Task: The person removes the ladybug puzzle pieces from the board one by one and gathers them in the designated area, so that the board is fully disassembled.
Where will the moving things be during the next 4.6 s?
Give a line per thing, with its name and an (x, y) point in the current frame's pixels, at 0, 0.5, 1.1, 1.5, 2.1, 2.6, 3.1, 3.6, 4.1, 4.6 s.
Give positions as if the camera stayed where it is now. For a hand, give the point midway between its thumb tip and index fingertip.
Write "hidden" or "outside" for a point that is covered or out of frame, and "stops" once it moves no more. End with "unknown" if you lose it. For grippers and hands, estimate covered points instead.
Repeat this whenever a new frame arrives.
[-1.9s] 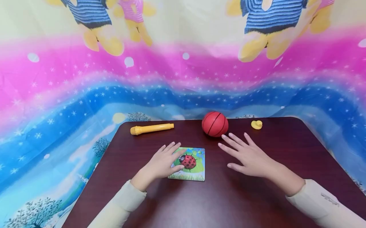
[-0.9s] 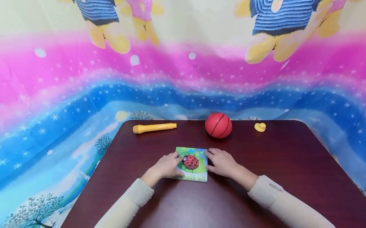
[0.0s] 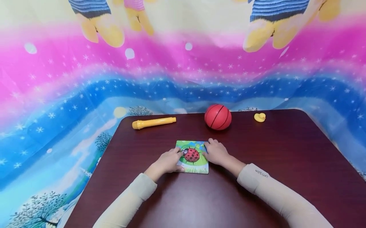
right hand: (205, 149) (207, 147) (207, 147) (208, 146) (208, 147) (207, 146) (207, 146) (205, 147) (206, 145) (210, 140)

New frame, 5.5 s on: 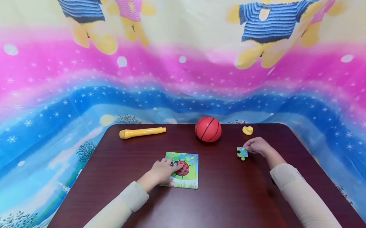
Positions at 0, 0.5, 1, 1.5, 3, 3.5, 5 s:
blue and green corner puzzle piece: (242, 153) (250, 153) hidden hidden (252, 153) stops

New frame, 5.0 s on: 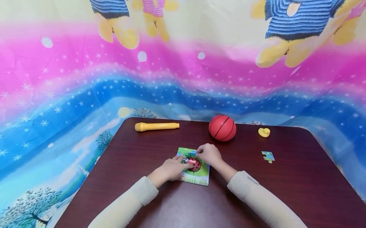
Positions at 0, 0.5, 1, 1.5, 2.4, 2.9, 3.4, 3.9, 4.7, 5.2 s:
blue and green edge puzzle piece with red tips: (193, 155) (204, 155) (239, 150) (244, 152) stops
left hand: (192, 174) (191, 173) (191, 174) (191, 174) (191, 174) (191, 173) (191, 171) (186, 167) (182, 165) (182, 164)
right hand: (198, 155) (210, 154) (244, 147) (250, 151) (250, 149) (229, 150) (202, 160) (190, 163) (188, 159) (187, 154)

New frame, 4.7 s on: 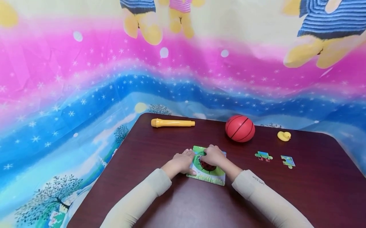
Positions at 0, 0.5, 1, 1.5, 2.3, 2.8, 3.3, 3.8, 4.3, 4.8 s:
square ladybug puzzle board: (207, 165) (208, 165) (208, 165) (207, 165) (207, 164) (208, 165) (208, 165) (208, 165) (208, 166) (205, 174)
green corner puzzle piece with ladybug eye: (198, 151) (198, 150) (198, 151) (199, 149) (223, 145) (234, 149) stops
right hand: (204, 158) (203, 153) (204, 148) (206, 146) (228, 142) (238, 146) (241, 148) (238, 143) (218, 158) (219, 179)

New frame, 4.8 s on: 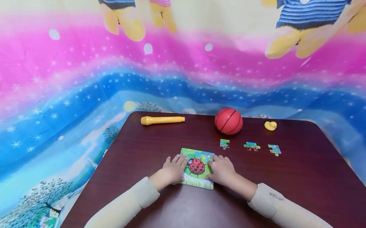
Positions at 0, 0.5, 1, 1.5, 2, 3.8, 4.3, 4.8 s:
red and green edge puzzle piece: (206, 170) (206, 170) (206, 170) (209, 171) (208, 171) hidden (281, 163) (285, 164)
left hand: (189, 169) (196, 178) (200, 181) (202, 183) stops

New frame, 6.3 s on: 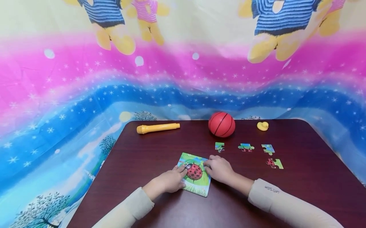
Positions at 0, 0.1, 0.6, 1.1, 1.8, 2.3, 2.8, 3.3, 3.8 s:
red black-spotted puzzle piece: (194, 172) (194, 172) (194, 172) (193, 170) (193, 170) (199, 163) (230, 161) (246, 161) (246, 159)
right hand: (206, 168) (203, 170) (196, 172) (195, 171) (195, 167) (202, 157) (231, 153) (245, 154) (248, 154)

